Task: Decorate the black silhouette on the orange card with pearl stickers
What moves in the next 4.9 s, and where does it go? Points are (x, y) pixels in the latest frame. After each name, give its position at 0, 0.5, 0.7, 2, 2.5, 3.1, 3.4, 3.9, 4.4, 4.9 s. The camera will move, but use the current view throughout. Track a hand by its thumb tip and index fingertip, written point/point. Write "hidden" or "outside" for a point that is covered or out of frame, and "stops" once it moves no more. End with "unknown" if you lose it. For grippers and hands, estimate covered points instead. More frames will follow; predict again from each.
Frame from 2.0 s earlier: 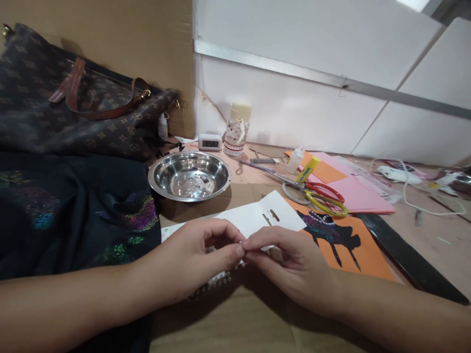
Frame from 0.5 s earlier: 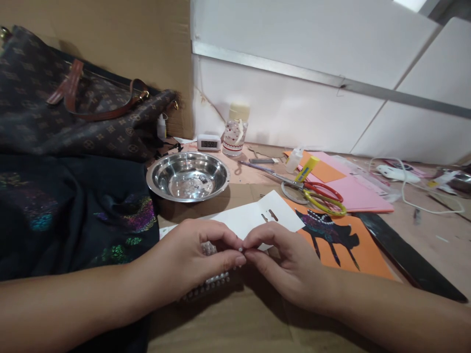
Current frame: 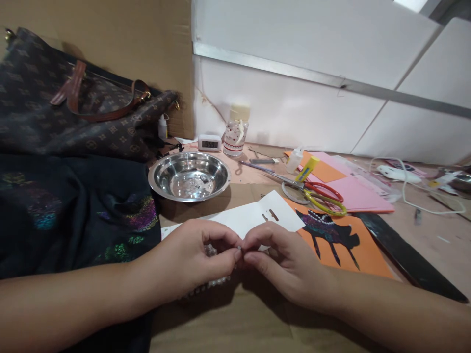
left hand: (242, 254)/(246, 264) (244, 254)/(246, 265) (242, 256)/(241, 269) (244, 244)/(240, 248) (243, 246)/(241, 249) (244, 245)/(250, 255) (247, 250)/(246, 249) (242, 246)/(246, 254) (239, 255)/(238, 261) (237, 259)/(236, 265)
right hand: (247, 253)/(244, 254) (245, 254)/(244, 251) (244, 255)/(242, 252) (243, 249)/(244, 247) (245, 247)/(244, 246) (245, 243)/(245, 244) (241, 243)/(249, 241) (242, 245)/(248, 245) (238, 255)/(247, 250) (237, 258)/(246, 252)

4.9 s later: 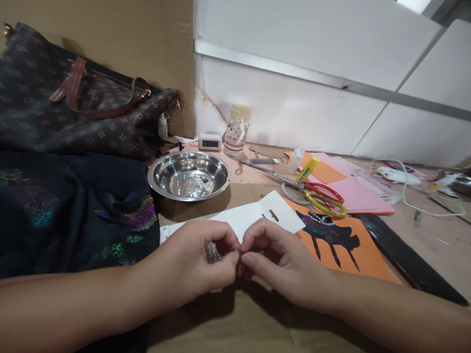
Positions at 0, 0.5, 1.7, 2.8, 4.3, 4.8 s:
small pearl sticker piece: (240, 252) (242, 250) (243, 242) (242, 247) hidden hidden
left hand: (236, 260)/(235, 266) (239, 256)/(248, 266) (246, 253)/(246, 256) (239, 251)/(239, 260) (226, 216)/(225, 230) (226, 239)/(225, 248)
right hand: (237, 259)/(246, 253) (246, 246)/(248, 246) (244, 246)/(246, 244) (247, 252)/(246, 251) (249, 230)/(242, 235) (247, 239)/(243, 246)

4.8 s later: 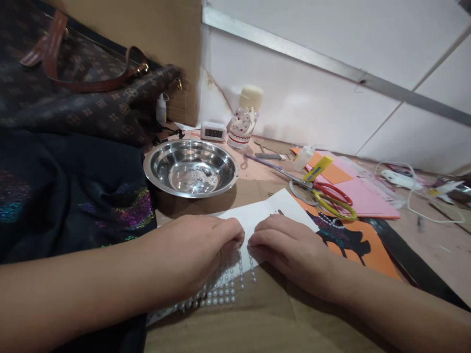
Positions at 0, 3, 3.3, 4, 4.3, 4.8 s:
right hand: (257, 243)/(252, 250) (269, 254)/(260, 260) (269, 256)/(259, 262) (245, 244)/(242, 247) (245, 243)/(244, 247) (265, 236)/(260, 240)

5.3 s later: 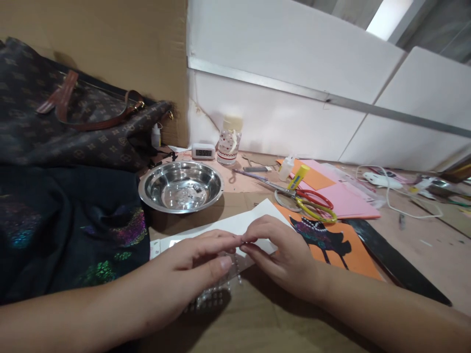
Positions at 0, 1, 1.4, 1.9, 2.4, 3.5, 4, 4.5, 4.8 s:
small pearl sticker piece: (242, 241) (237, 248) (236, 252) (235, 254) (234, 255) (235, 251) (234, 253) (233, 256) (232, 258)
left hand: (238, 262)/(257, 246) (236, 256)/(241, 266) (236, 257)/(236, 269) (237, 256)/(239, 272) (236, 259)/(234, 272) (235, 256)/(234, 263) (233, 257)/(236, 266) (231, 258)/(229, 265) (227, 263)/(226, 269)
right hand: (244, 246)/(242, 247) (232, 251)/(239, 251) (232, 253)/(236, 254) (235, 255)/(237, 255) (232, 258)/(237, 255) (235, 251)/(237, 252) (233, 256)/(236, 255) (234, 258)/(234, 249) (234, 258)/(235, 249)

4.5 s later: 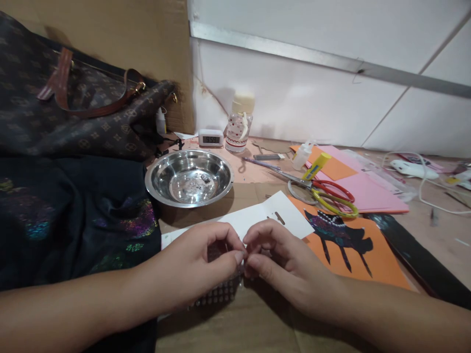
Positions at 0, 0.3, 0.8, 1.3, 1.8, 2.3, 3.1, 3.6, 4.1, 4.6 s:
small pearl sticker piece: (245, 255) (244, 257) (247, 244) (248, 248) (246, 253) (245, 255) (247, 250) (244, 257) (245, 256) (246, 247)
left hand: (243, 257)/(240, 264) (238, 261)/(238, 267) (247, 251)/(249, 265) (248, 255)/(252, 267) (244, 256)/(246, 272) (238, 262)/(235, 272) (244, 263)/(244, 271) (238, 266)/(238, 270) (240, 261)/(243, 267) (241, 251)/(252, 262)
right hand: (246, 257)/(246, 248) (246, 258)/(247, 248) (247, 247)/(245, 244) (246, 249)/(246, 247) (246, 252)/(244, 248) (246, 257)/(242, 248) (244, 251)/(242, 244) (244, 262)/(240, 250) (243, 263)/(242, 247) (248, 248)/(245, 241)

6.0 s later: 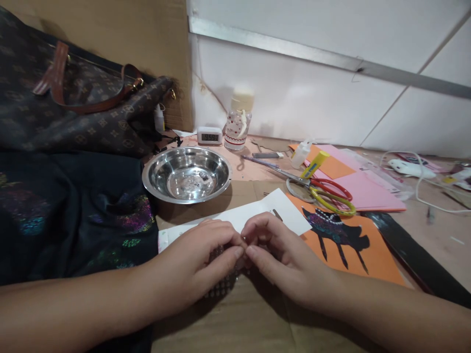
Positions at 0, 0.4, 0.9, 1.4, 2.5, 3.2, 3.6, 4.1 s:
left hand: (242, 249)/(238, 267) (239, 240)/(245, 258) (245, 252)/(241, 258) (230, 224)/(218, 246) (235, 232)/(219, 251) (236, 234)/(220, 252) (235, 226)/(220, 249) (235, 213)/(225, 239)
right hand: (245, 248)/(244, 242) (248, 242)/(245, 242) (251, 241)/(248, 248) (245, 234)/(244, 240) (244, 233)/(241, 242) (242, 232)/(240, 243) (249, 222)/(246, 228) (253, 219)/(248, 222)

